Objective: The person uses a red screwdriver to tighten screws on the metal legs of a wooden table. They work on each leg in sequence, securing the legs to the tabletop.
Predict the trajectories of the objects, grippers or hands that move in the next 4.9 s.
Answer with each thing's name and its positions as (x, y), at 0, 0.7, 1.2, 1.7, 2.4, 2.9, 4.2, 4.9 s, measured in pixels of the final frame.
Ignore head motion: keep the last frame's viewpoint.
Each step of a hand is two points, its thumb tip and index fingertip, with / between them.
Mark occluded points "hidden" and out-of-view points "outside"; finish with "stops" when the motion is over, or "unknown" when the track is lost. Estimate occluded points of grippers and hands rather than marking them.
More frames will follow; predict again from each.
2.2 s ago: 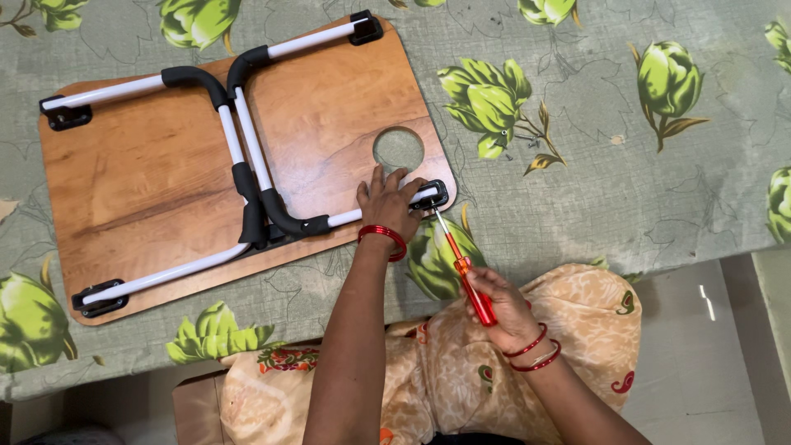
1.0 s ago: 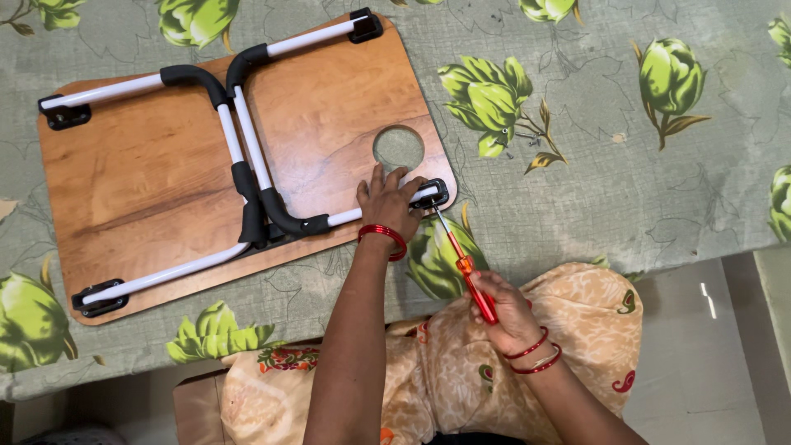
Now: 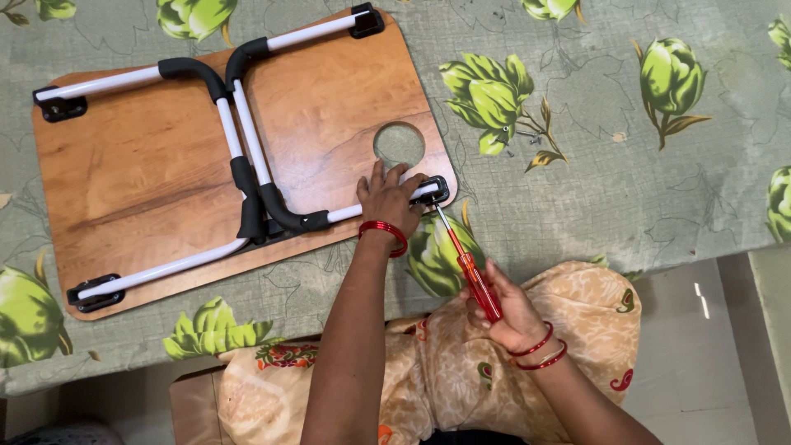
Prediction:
red screwdriver: (471, 269) (477, 250) (477, 259) (480, 255) (478, 257) (484, 256) (463, 203) (481, 194)
left hand: (422, 211)/(422, 179) (423, 197)/(421, 166) (426, 173)/(427, 175) (426, 174)/(422, 177) (503, 156)/(495, 157) (436, 156)/(435, 155) (419, 201)/(421, 170) (421, 202)/(425, 168)
right hand: (494, 266)/(468, 277) (489, 245)/(477, 254) (487, 257)/(480, 265) (493, 253)/(482, 259) (489, 257)/(478, 262) (494, 255)/(478, 250) (438, 211)/(444, 206) (457, 199)/(463, 198)

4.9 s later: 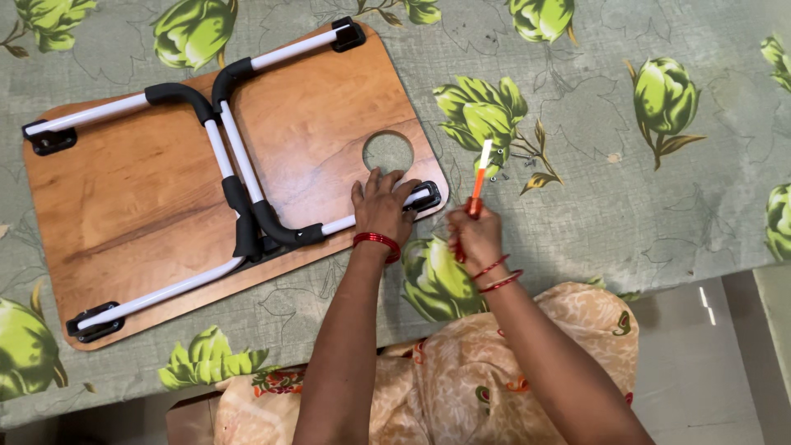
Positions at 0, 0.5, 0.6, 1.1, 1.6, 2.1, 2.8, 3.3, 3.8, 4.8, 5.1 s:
red screwdriver: (473, 208) (511, 201) (508, 200) (508, 176) (489, 185) (487, 182) (472, 173) (458, 171) (469, 181) (459, 173) (460, 173)
left hand: (413, 216)/(417, 182) (418, 216)/(414, 186) (418, 217)/(413, 186) (416, 227)/(415, 194) (418, 232)/(402, 189) (416, 233)/(403, 190) (415, 233)/(402, 189) (414, 232)/(404, 188) (416, 232)/(405, 189) (405, 224)/(397, 189) (407, 227)/(398, 189)
right hand: (449, 213)/(455, 212) (487, 207)/(496, 203) (486, 205)/(494, 200) (516, 195)/(525, 180) (495, 175)/(509, 161) (493, 170)/(508, 159) (475, 154)/(494, 152) (450, 140)/(464, 137) (475, 129)/(481, 126) (448, 156)/(483, 148) (454, 152)/(474, 143)

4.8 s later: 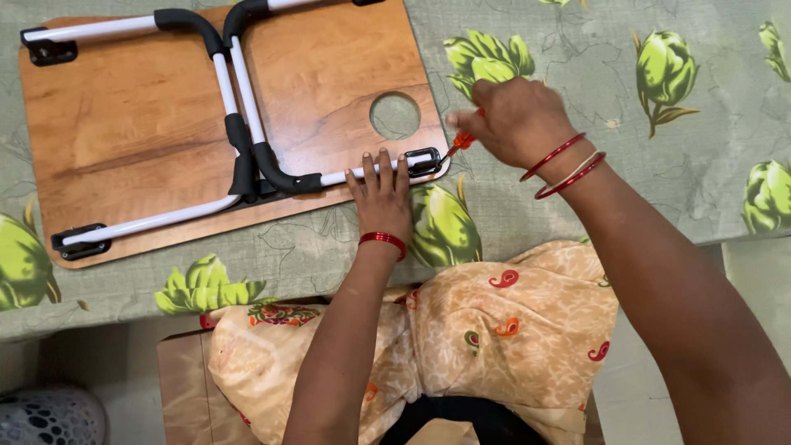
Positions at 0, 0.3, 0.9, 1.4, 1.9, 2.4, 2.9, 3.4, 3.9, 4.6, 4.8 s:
red screwdriver: (466, 138) (467, 138) (462, 138) (471, 138) (468, 135) (473, 107) (481, 106) (474, 101) (473, 110) (478, 121) (466, 115)
left hand: (406, 192)/(401, 157) (408, 195)/(402, 157) (406, 186)/(403, 152) (410, 191)/(405, 150) (411, 182)/(400, 155) (487, 110)/(481, 86) (484, 107)/(486, 80) (473, 107)/(477, 94) (487, 114)/(473, 98) (475, 118)/(467, 109) (477, 108)/(475, 92)
right hand: (457, 119)/(491, 115) (464, 116)/(482, 110) (460, 132)/(479, 118) (473, 122)/(482, 102) (466, 110)/(485, 95) (485, 106)/(491, 98) (487, 117)/(491, 108) (477, 105)/(506, 103) (475, 104)/(502, 102) (476, 99)/(506, 91) (476, 112)/(481, 100)

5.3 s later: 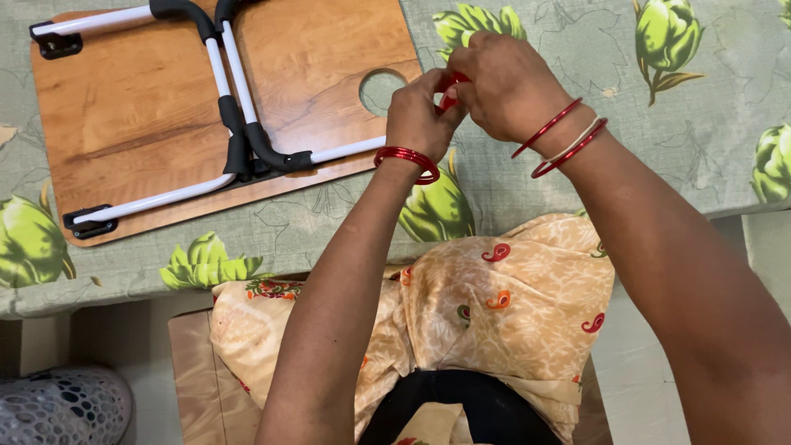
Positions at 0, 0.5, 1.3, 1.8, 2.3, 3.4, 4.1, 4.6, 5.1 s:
left hand: (464, 100)/(456, 78) (459, 102)/(455, 87) (457, 104)/(451, 78) (453, 99)/(451, 82) (454, 100)/(447, 88) (451, 109)/(449, 96) (452, 106)/(450, 85) stops
right hand: (458, 87)/(465, 80) (446, 87)/(474, 80) (460, 94)/(454, 87) (453, 98)/(452, 85) (456, 99)/(459, 88) (451, 93)/(457, 82) (454, 96)/(440, 95) stops

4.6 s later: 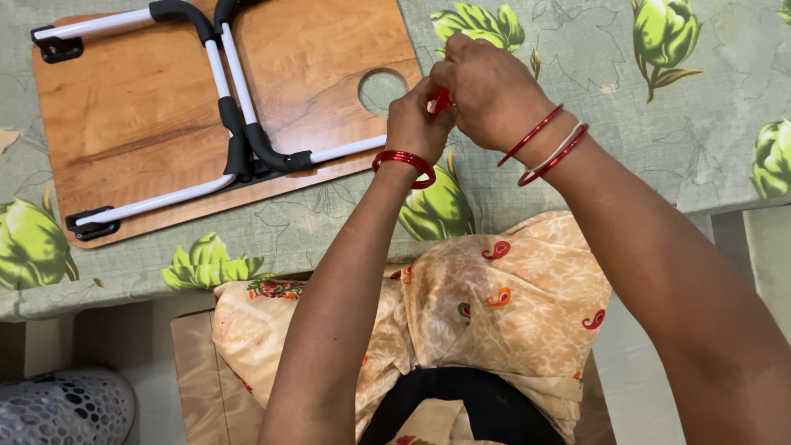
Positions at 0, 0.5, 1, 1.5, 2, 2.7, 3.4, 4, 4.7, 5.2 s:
red screwdriver: (440, 101) (439, 102) (440, 107) (440, 107) (438, 106) (437, 100) (437, 108) (438, 102) (379, 130) (387, 134)
left hand: (451, 107)/(449, 84) (449, 108)/(447, 85) (449, 106)/(446, 89) (449, 104)/(447, 94) (447, 108)/(445, 88) (444, 109)/(444, 89) (446, 110)/(443, 95) (450, 105)/(448, 85) (375, 118)/(372, 119) (384, 124)/(383, 127)
right hand: (453, 96)/(445, 90) (448, 95)/(444, 90) (450, 98)/(451, 86) (445, 98)/(451, 87) (451, 103)/(451, 88) (433, 100)/(450, 81) (448, 100)/(449, 86) (451, 100)/(444, 87) (442, 149)/(439, 139) (437, 150)/(439, 151)

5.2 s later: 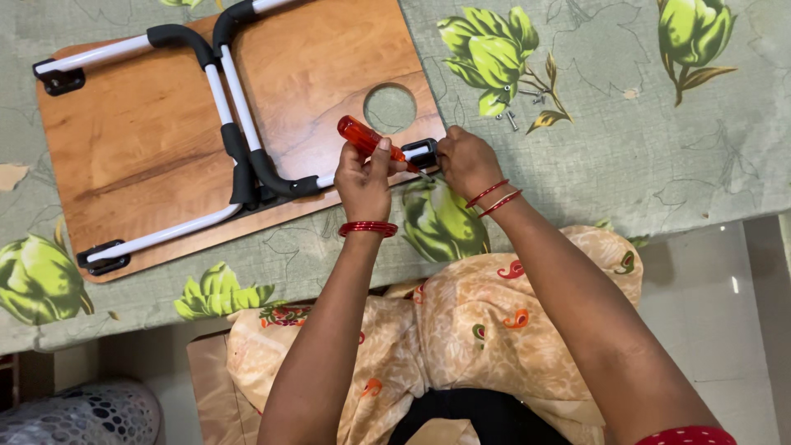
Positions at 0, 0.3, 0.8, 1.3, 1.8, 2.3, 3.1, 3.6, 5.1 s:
red screwdriver: (387, 150) (390, 150) (391, 151) (412, 144) (416, 135) (407, 134) (404, 138) (404, 139) (405, 127)
left hand: (382, 141)/(382, 142) (385, 142)/(383, 143) (386, 141)/(384, 144) (414, 139)/(411, 136) (427, 140)/(422, 127) (419, 143)/(415, 113) stops
right hand: (443, 157)/(446, 158) (443, 156)/(445, 159) (450, 148)/(448, 148) (543, 100)/(538, 97) (457, 115)/(461, 101) (403, 137)/(392, 110) (401, 138)/(396, 114) (402, 139)/(397, 114) (396, 128)/(416, 113)

